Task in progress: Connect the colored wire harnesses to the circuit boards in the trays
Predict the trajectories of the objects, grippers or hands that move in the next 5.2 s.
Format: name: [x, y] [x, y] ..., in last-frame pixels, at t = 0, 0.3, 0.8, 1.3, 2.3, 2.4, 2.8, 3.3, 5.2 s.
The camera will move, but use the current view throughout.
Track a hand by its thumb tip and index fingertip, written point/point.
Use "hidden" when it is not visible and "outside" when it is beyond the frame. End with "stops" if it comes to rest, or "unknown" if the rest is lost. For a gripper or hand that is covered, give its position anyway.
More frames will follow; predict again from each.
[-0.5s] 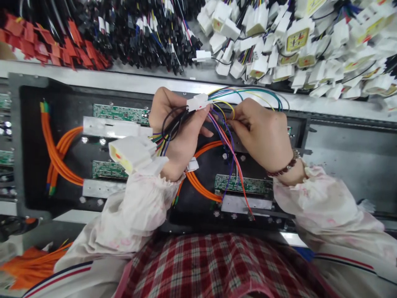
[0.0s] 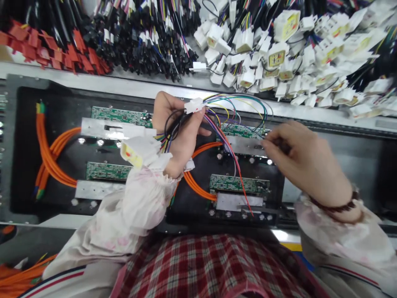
left hand: [204, 106]/[200, 113] [207, 106]/[201, 108] [210, 108]/[184, 111] stops
right hand: [261, 143]/[263, 148] [277, 132]/[273, 130] [270, 130]/[268, 131] [264, 137]/[263, 138] [294, 160]/[291, 161] [298, 144]/[295, 145] [284, 140]/[286, 140] [281, 136]/[288, 137] [234, 130]/[239, 128]

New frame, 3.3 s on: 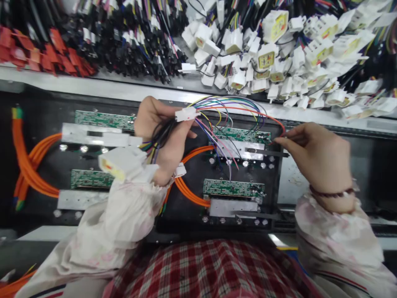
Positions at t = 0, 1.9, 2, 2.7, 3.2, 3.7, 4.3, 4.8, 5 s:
left hand: [198, 114]/[177, 117] [189, 109]/[187, 120] [188, 111]/[187, 120] unknown
right hand: [275, 139]/[283, 140] [226, 135]/[231, 132] [227, 139]/[230, 139] [224, 127]/[221, 127] [220, 129]/[218, 129] [218, 136]/[222, 138] [223, 134]/[222, 132] stops

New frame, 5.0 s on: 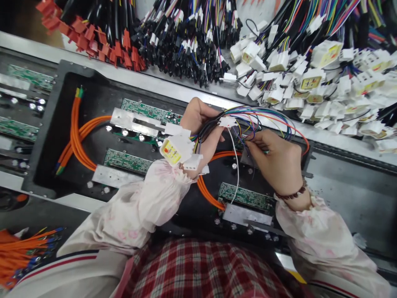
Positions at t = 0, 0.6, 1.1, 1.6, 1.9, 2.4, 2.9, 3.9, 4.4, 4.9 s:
wire harness with white connectors: [211, 125] [211, 124] [209, 123] [209, 123] [210, 125] [216, 129] [221, 131] [210, 150] stops
left hand: [243, 114]/[216, 118] [229, 122]/[215, 119] [227, 122]/[213, 119] [225, 123]/[214, 118] [231, 119]/[214, 119] [229, 130]/[216, 124] [218, 128]/[220, 130] [211, 97]/[214, 93] unknown
right hand: [249, 144]/[247, 142] [285, 154]/[284, 155] [273, 144]/[273, 145] [268, 157]/[270, 159] [272, 143]/[270, 142] [265, 142]/[265, 142] [251, 131]/[257, 110] [284, 136]/[298, 92] [326, 145]/[327, 121] [314, 163]/[309, 149]

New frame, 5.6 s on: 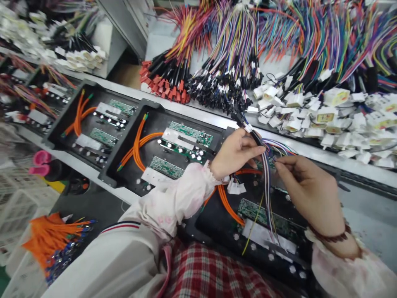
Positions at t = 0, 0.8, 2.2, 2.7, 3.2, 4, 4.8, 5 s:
wire harness with black connectors: [259, 142] [249, 133] [247, 132] [243, 130] stops
left hand: [275, 150]/[256, 140] [261, 135]/[246, 136] [252, 134]/[239, 130] [258, 130]/[241, 128] [257, 129]/[241, 130] [251, 128]/[239, 132] stops
right hand: [277, 165]/[274, 165] [323, 181]/[320, 177] [294, 173]/[295, 169] [284, 159]/[282, 158] [281, 159]/[279, 159] [275, 168]/[275, 169] [285, 160]/[283, 160] [283, 160]/[282, 160]

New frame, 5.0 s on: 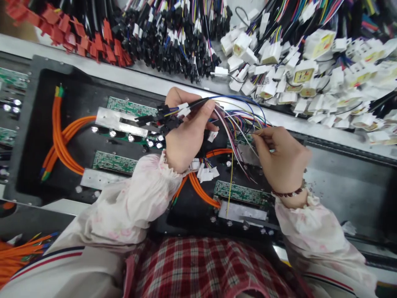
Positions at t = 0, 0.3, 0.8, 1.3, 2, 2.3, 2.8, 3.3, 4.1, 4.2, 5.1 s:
wire harness with black connectors: [207, 100] [205, 100] [205, 100] [207, 100] [201, 101] [199, 102] [199, 102] [201, 100] [205, 100] stops
right hand: [256, 137]/[254, 137] [257, 149]/[257, 150] [255, 137]/[254, 136] [253, 141]/[255, 138] [269, 146]/[272, 142] [264, 145]/[267, 143] [263, 145]/[265, 144] [254, 155]/[258, 153] [255, 140]/[254, 139] [255, 139]/[254, 139] [297, 151]/[293, 148]

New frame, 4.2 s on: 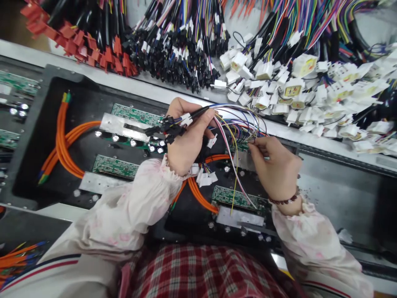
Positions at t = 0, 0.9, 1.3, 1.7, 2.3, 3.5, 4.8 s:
left hand: [220, 109]/[201, 114] [222, 109]/[205, 111] stops
right hand: [252, 145]/[251, 145] [291, 157]/[287, 154] [284, 155]/[283, 154] [283, 154]/[284, 152] [281, 152]/[276, 150] [260, 153]/[264, 153] [265, 148]/[264, 146]

